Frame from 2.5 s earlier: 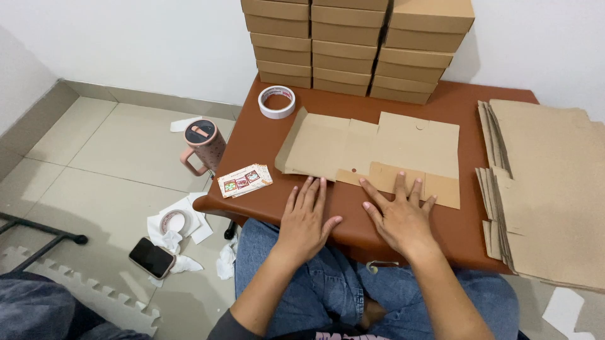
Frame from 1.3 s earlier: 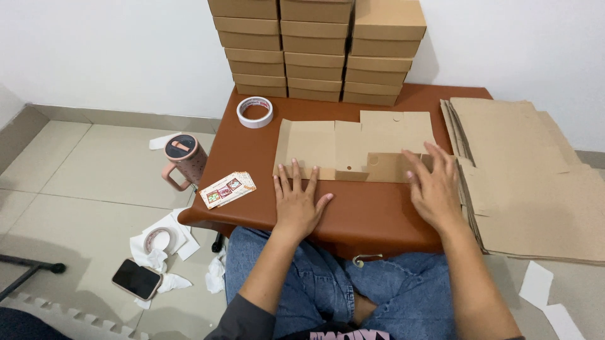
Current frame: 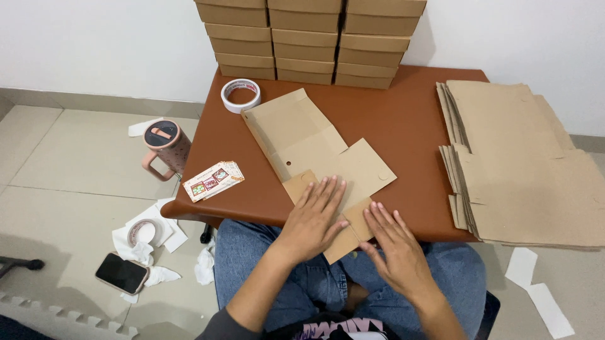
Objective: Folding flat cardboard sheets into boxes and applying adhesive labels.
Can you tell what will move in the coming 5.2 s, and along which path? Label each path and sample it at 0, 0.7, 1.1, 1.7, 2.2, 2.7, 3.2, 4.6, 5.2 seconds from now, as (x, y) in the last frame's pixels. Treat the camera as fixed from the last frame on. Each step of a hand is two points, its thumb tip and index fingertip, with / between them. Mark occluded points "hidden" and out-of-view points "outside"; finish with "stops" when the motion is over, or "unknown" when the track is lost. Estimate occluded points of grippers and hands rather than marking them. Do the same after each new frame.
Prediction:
brown cardboard box blank with lid and small round hole: (320, 170) (314, 171) (304, 170) (306, 170) (305, 169) (304, 167) (302, 164) (337, 158) (338, 155)
left hand: (347, 221)/(341, 183) (338, 220)/(340, 186) (343, 222)/(334, 182) (344, 221)/(332, 185) (343, 221)/(331, 184) (339, 216)/(326, 180) (336, 212)/(324, 179) (349, 185)/(354, 153) (374, 190)/(374, 191)
right hand: (361, 244)/(365, 211) (366, 201)/(399, 158) (351, 218)/(343, 193) (339, 187)/(338, 158) (323, 166)/(321, 143) (320, 136)/(322, 111) (286, 125)/(285, 110) (442, 160)/(442, 140) (413, 197)/(420, 192)

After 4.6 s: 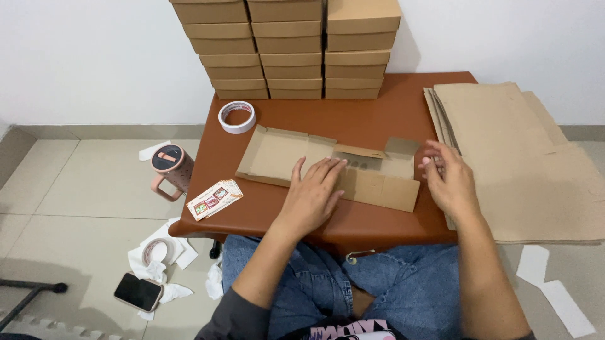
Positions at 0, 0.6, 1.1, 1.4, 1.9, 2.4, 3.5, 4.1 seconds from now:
brown cardboard box blank with lid and small round hole: (328, 168) (329, 165) (324, 166) (324, 165) (323, 168) (325, 169) (361, 170) (355, 173)
left hand: (341, 193)/(344, 163) (366, 196)/(366, 198) (375, 202)/(369, 213) (377, 204)/(371, 218) (378, 205)/(373, 211) (380, 209)/(375, 205) (339, 235)/(335, 232) (313, 231)/(310, 237)
right hand: (430, 163)/(429, 144) (406, 201)/(412, 195) (390, 198)/(386, 200) (391, 200)/(390, 204) (388, 197)/(390, 203) (390, 200)/(386, 202) (360, 201)/(346, 194) (373, 231)/(368, 229)

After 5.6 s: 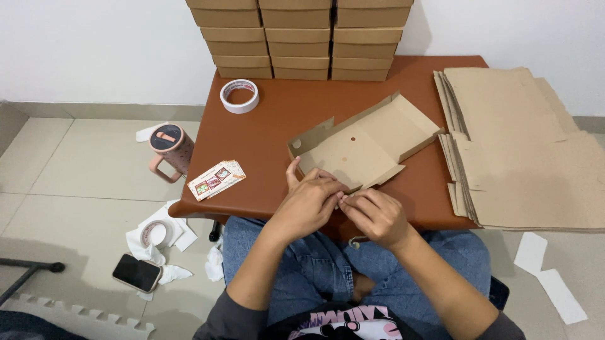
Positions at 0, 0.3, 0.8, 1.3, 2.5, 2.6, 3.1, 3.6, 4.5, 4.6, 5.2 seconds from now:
brown cardboard box blank with lid and small round hole: (362, 147) (362, 146) (364, 146) (350, 144) (349, 150) (348, 149) (351, 145) (356, 145) (344, 140) stops
left hand: (336, 195)/(341, 196) (340, 210)/(334, 190) (338, 205)/(328, 200) (312, 188)/(306, 190) (330, 179)/(329, 179) (331, 181)/(329, 181) (325, 127)/(333, 100) (326, 110)/(335, 102) (327, 174)/(328, 178) (328, 173)/(329, 180) (331, 177)/(326, 189)
right hand: (342, 200)/(347, 207) (348, 196)/(349, 194) (338, 191)/(341, 197) (402, 172)/(391, 156) (384, 186)/(381, 161) (396, 179)/(392, 157) (402, 159)/(400, 158) (406, 163)/(405, 162) (362, 171)/(357, 166) (355, 170)/(352, 167) (343, 173)/(344, 172)

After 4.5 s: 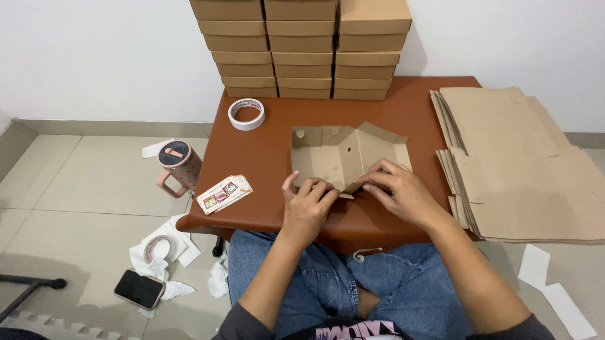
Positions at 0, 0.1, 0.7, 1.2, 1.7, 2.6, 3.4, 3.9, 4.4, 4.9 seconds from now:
brown cardboard box blank with lid and small round hole: (350, 159) (352, 158) (351, 161) (348, 162) (347, 161) (346, 164) (337, 164) (361, 175) (355, 171) (363, 171)
left hand: (334, 191)/(335, 195) (335, 191)/(336, 197) (337, 194)/(333, 206) (337, 197)/(334, 208) (334, 196)/(333, 205) (337, 192)/(331, 198) (338, 190)/(343, 179) (328, 191)/(334, 185) (343, 196)/(339, 194) (360, 195)/(357, 194)
right hand: (367, 189)/(362, 184) (360, 188)/(357, 185) (349, 191)/(349, 190) (347, 191)/(348, 191) (346, 189)/(348, 191) (346, 183)/(345, 186) (368, 186)/(365, 188) (356, 222)/(362, 204) (377, 211)/(376, 210) (372, 211)/(372, 216)

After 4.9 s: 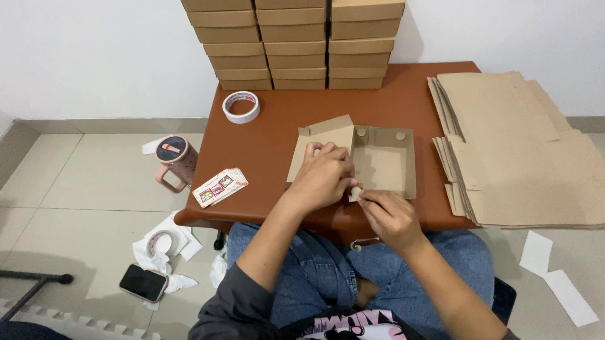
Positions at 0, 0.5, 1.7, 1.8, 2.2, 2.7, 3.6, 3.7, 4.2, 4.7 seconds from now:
left hand: (351, 183)/(348, 182) (351, 182)/(345, 181) (349, 206)/(345, 192) (349, 205)/(344, 190) (352, 186)/(352, 183) (309, 215)/(310, 211) (309, 203)/(310, 200) (310, 202)/(309, 199) (312, 202)/(313, 202) (322, 220)/(323, 203)
right hand: (363, 199)/(363, 204) (363, 197)/(363, 204) (361, 187)/(353, 181) (359, 185)/(353, 181) (363, 197)/(359, 191) (380, 186)/(377, 183) (326, 209)/(327, 215) (325, 210)/(325, 215) (323, 208)/(322, 213) (327, 202)/(327, 208)

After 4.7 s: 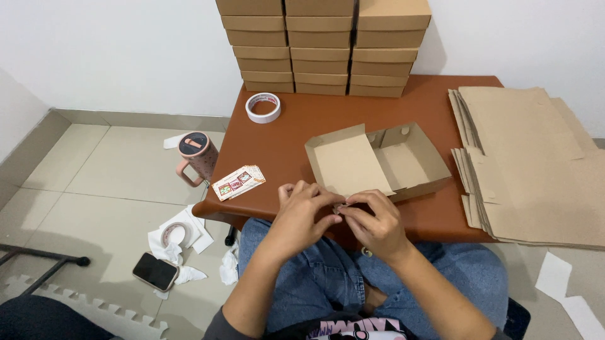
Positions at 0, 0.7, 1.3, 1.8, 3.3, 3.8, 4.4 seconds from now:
brown cardboard box blank with lid and small round hole: (377, 166) (372, 165) (378, 167) (381, 169) (394, 163) (390, 167) (389, 167)
left hand: (339, 221)/(340, 205) (333, 213)/(336, 190) (339, 211)/(338, 203) (336, 207)/(337, 205) (397, 212)/(395, 213) (402, 217)/(399, 223) (402, 217)/(394, 225)
right hand: (345, 204)/(345, 210) (338, 202)/(334, 198) (344, 196)/(338, 191) (342, 199)/(337, 200) (418, 216)/(418, 215) (418, 220)/(417, 222) (416, 226)/(415, 222)

